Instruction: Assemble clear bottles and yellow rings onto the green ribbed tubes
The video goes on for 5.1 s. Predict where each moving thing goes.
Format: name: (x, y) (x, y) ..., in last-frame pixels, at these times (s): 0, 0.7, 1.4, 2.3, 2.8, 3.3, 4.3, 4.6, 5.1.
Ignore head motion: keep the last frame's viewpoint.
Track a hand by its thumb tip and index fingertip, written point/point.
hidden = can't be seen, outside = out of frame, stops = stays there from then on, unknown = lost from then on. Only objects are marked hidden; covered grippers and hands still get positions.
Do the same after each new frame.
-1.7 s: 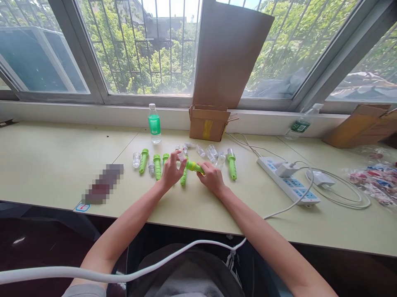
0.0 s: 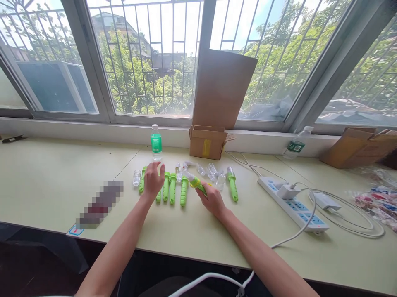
small clear bottle: (136, 178) (149, 171) (161, 165) (180, 175) (182, 175) (182, 175) (185, 169) (185, 171) (186, 173)
left hand: (163, 167)/(162, 165) (139, 177)/(137, 174) (161, 165)/(160, 162) (189, 175)/(185, 175) (190, 173)/(186, 175) (189, 174)/(186, 176) (191, 174)/(183, 162) (194, 178)/(182, 162) (193, 177)/(188, 165)

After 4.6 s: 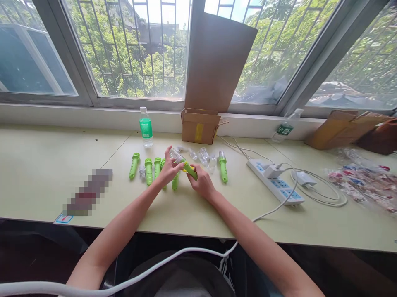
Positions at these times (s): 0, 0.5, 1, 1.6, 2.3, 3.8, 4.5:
left hand: (185, 163)/(173, 147) (184, 161)/(179, 149) (185, 164)/(178, 149) (187, 167)/(178, 148) (186, 167)/(176, 147) (188, 169)/(184, 155) (187, 167)/(182, 154)

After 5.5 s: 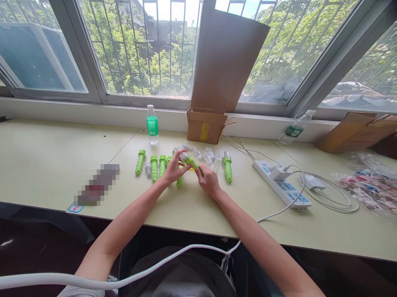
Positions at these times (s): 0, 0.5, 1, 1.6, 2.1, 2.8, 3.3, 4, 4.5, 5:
left hand: (192, 166)/(188, 152) (193, 165)/(189, 152) (193, 165)/(189, 152) (193, 165)/(189, 154) (193, 165)/(189, 154) (194, 168)/(189, 156) (194, 167)/(189, 158) (187, 155)/(185, 155) (183, 154)/(184, 155) (183, 155)/(181, 152)
right hand: (196, 170)/(195, 167) (194, 172)/(195, 168) (195, 172)/(194, 172) (192, 174)/(193, 171) (195, 171)/(194, 166) (195, 170)/(197, 179) (196, 170)/(191, 177) (193, 173)/(194, 168) (192, 172)/(190, 171) (192, 170)/(190, 174)

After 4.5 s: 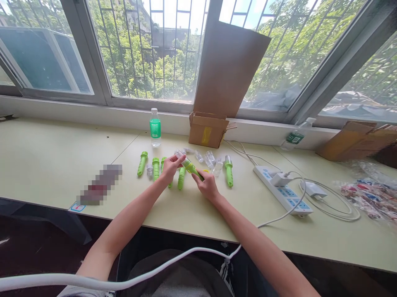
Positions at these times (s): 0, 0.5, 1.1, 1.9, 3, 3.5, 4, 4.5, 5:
left hand: (185, 157)/(186, 158) (185, 158)/(183, 155) (186, 159)/(184, 151) (183, 157)/(181, 150) (186, 159)/(185, 151) stops

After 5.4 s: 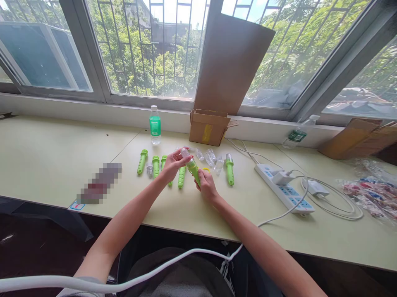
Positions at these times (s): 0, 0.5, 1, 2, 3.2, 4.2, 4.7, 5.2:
small clear bottle: (185, 154) (184, 155) (185, 156) (194, 153) stops
left hand: (191, 158)/(190, 149) (189, 158)/(189, 152) (192, 159)/(190, 154) (129, 168)/(136, 156) (119, 155)/(122, 150) (90, 155)/(88, 152) (94, 154)/(93, 149) (117, 147)/(117, 143)
right hand: (199, 169)/(195, 178) (192, 174)/(193, 180) (193, 173)/(192, 178) (198, 169)/(196, 175) stops

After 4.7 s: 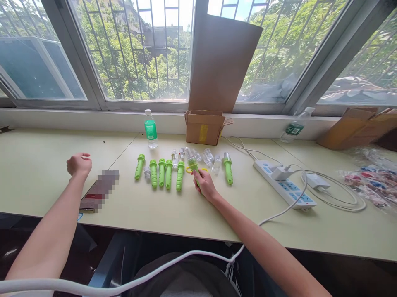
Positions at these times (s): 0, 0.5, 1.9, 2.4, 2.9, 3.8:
green ribbed tube: (195, 169) (194, 169) (222, 152) (242, 163) (256, 157) (243, 160)
small clear bottle: (189, 154) (189, 154) (218, 132) (238, 149) (261, 137) (241, 146)
left hand: (90, 162)/(89, 157) (114, 154)/(113, 149) (143, 153)/(141, 155) (144, 157)/(142, 157) stops
right hand: (194, 171)/(193, 176) (194, 171)/(193, 176) (219, 158)/(220, 155) (238, 165)/(240, 164) (252, 161)/(251, 160) (241, 162)/(240, 169)

